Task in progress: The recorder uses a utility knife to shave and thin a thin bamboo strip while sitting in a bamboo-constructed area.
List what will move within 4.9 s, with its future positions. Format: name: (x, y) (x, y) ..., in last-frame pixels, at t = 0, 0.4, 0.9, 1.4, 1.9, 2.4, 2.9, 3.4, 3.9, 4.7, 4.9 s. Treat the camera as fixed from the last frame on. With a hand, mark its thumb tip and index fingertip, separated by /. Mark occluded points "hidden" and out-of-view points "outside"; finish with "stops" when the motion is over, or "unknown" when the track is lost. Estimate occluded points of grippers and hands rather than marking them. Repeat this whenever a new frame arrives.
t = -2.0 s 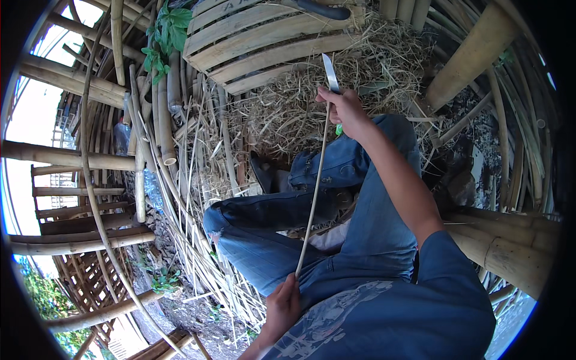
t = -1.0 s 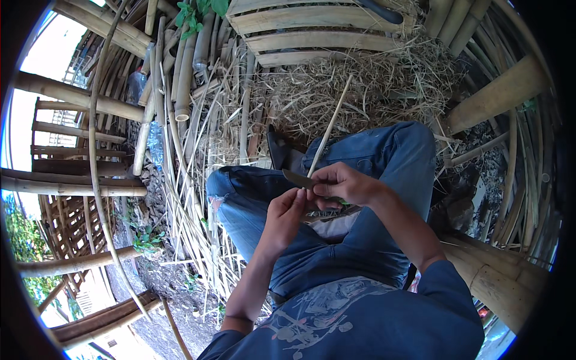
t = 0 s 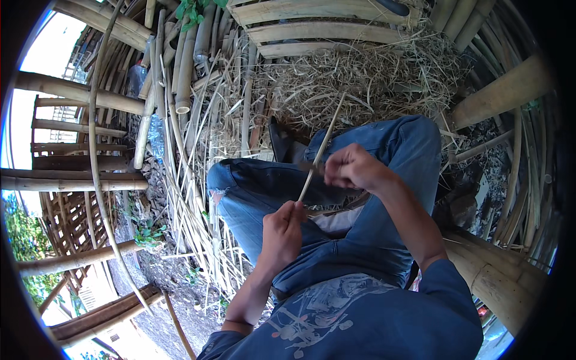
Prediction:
green-handled knife: (318, 168) (311, 175) (310, 181) (313, 178) (324, 152) (304, 183) (309, 168) (302, 188) (310, 183) (328, 156) (314, 181)
thin bamboo strip: (311, 175) (304, 183) (305, 187) (305, 186) (273, 187) (299, 187) (296, 184) (287, 180) (303, 176) (307, 187) (306, 191)
left hand: (298, 204)/(300, 220) (293, 212)/(295, 223) (295, 212)/(295, 217) (293, 211)/(292, 216) (266, 220)/(268, 225) (285, 221)/(286, 218) (279, 219)/(279, 216) (271, 223)/(270, 217) (284, 226)/(284, 221) (291, 235)/(292, 234) (293, 237)/(294, 235)
right hand: (330, 162)/(333, 173) (319, 172)/(322, 189) (313, 180)/(316, 192) (319, 176)/(320, 186) (329, 154)/(333, 170) (305, 190)/(316, 192) (315, 169)/(328, 176) (306, 191)/(320, 188) (308, 189)/(325, 184) (325, 166)/(339, 167) (316, 183)/(331, 180)

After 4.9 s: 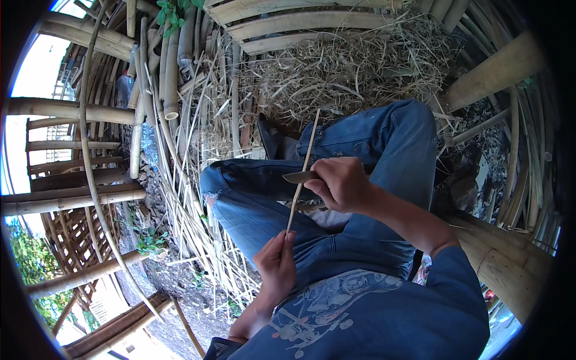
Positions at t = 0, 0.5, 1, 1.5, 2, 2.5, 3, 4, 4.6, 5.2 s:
green-handled knife: (305, 176) (326, 133) (316, 152) (302, 189) (307, 176) (311, 164) (303, 183) (314, 155) (321, 142) (315, 150)
thin bamboo strip: (299, 187) (303, 186) (302, 187) (303, 175) (303, 184) (305, 186) (305, 173) (306, 188) (305, 187) (304, 182)
left hand: (290, 235)/(291, 232) (292, 240)/(292, 239) (292, 241)/(294, 240) (290, 221)/(305, 231) (295, 226)/(310, 242) (297, 228)/(310, 245) (295, 226)/(307, 241) (295, 234)/(307, 249) stops
right hand: (306, 179)/(322, 174) (323, 144)/(336, 148) (324, 143)/(336, 147) (301, 195)/(318, 185) (306, 182)/(324, 173) (312, 169)/(328, 167) (301, 191)/(320, 181) (312, 168)/(330, 166) (317, 155)/(333, 163) (315, 157)/(331, 163)

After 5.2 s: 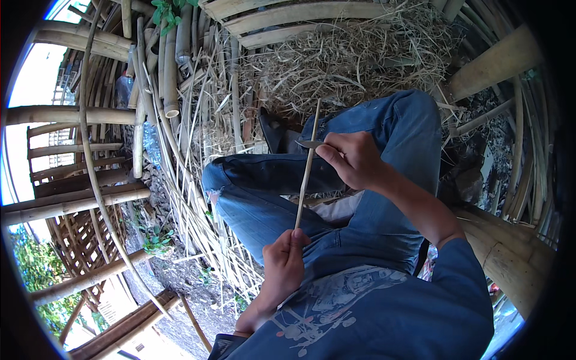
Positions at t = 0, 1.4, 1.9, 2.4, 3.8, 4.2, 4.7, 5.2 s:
green-handled knife: (316, 145) (315, 138) (318, 135) (313, 147) (320, 121) (349, 83) (315, 166) (307, 169)
thin bamboo strip: (306, 177) (302, 179) (299, 180) (297, 181) (298, 176) (306, 175) (295, 173) (306, 156)
left hand: (297, 229)/(307, 244) (295, 234)/(299, 244) (293, 234)/(298, 244) (292, 235)/(297, 245) (289, 225)/(298, 239) (293, 230)/(301, 244) (291, 215)/(309, 228) (299, 208)/(312, 204)
right hand: (316, 152)/(333, 158) (319, 143)/(336, 152) (322, 142)/(337, 151) (318, 147)/(336, 153) (328, 120)/(344, 130) (338, 101)/(353, 110) (314, 168)/(325, 159) (307, 178)/(315, 164)

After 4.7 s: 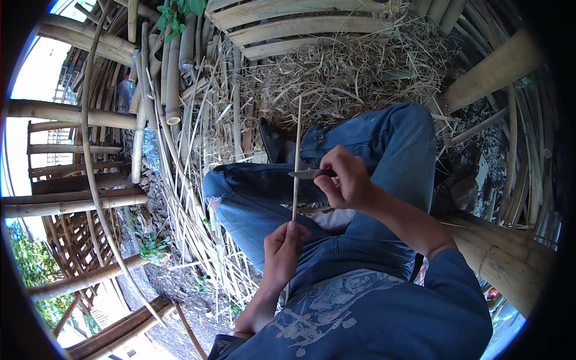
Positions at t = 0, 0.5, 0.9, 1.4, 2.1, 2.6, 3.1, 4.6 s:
green-handled knife: (316, 174) (308, 176) (305, 173) (307, 170) (316, 155) (311, 166) (329, 133) (307, 175)
thin bamboo strip: (296, 181) (307, 164) (306, 162) (307, 161) (312, 174) (308, 179) (313, 175) (305, 186)
left hand: (292, 221)/(308, 234) (300, 214)/(312, 210) (300, 213)/(312, 207) (300, 213)/(312, 208) (303, 218)/(316, 215) (297, 217)/(312, 214) (298, 224)/(314, 222) (295, 229)/(308, 227)
right hand: (314, 175)/(325, 166) (307, 185)/(316, 172) (306, 183)/(318, 176) (309, 178)/(319, 173) (320, 161)/(332, 162) (314, 173)/(323, 169) (328, 144)/(338, 144) (312, 183)/(322, 178)

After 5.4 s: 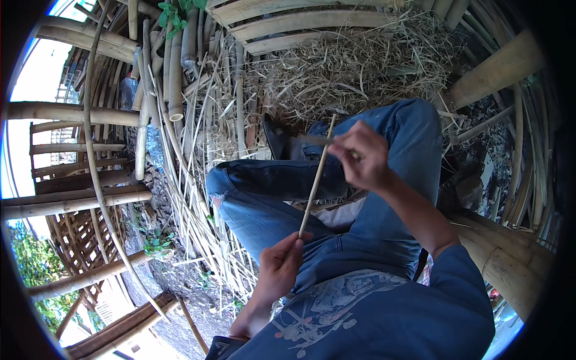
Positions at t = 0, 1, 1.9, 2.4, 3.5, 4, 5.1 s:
green-handled knife: (325, 141) (360, 93) (307, 176) (335, 126) (319, 149) (356, 126) (305, 192)
thin bamboo strip: (315, 184) (314, 184) (309, 167) (304, 181) (301, 182) (313, 174) (306, 174)
left hand: (298, 240)/(309, 235) (297, 241)/(308, 235) (303, 225)/(301, 211) (296, 231)/(295, 216) (292, 237)/(291, 221) (303, 228)/(306, 216) (302, 222)/(308, 214)
right hand: (328, 153)/(337, 151) (352, 111)/(360, 118) (311, 183)/(320, 175) (332, 141)/(342, 139) (323, 152)/(333, 151) (339, 126)/(348, 131) (314, 188)/(321, 182)

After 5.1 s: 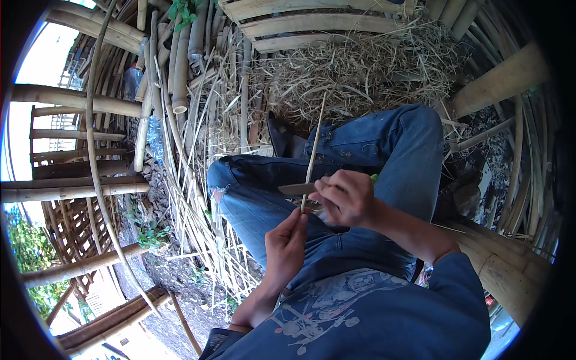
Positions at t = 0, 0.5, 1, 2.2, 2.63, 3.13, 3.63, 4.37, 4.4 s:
green-handled knife: (309, 189) (318, 160) (342, 156) (308, 197) (318, 190) (341, 156) (387, 111) (338, 167) (338, 167)
thin bamboo strip: (310, 171) (313, 176) (319, 182) (336, 130) (337, 139) (333, 149) (335, 154) stops
left hand: (303, 219)/(309, 211) (306, 225)/(311, 217) (311, 205)/(325, 205) (303, 217)/(308, 206) (303, 219)/(307, 211) (300, 224)/(305, 219) (292, 233)/(298, 228) (293, 236)/(300, 233) (293, 237)/(300, 233)
right hand: (317, 185)/(325, 180) (327, 159)/(337, 157) (328, 158)/(327, 162) (314, 202)/(312, 209) (322, 191)/(321, 198) (343, 158)/(342, 167) (380, 120)/(379, 126) (339, 168)/(340, 179) (340, 168)/(341, 178)

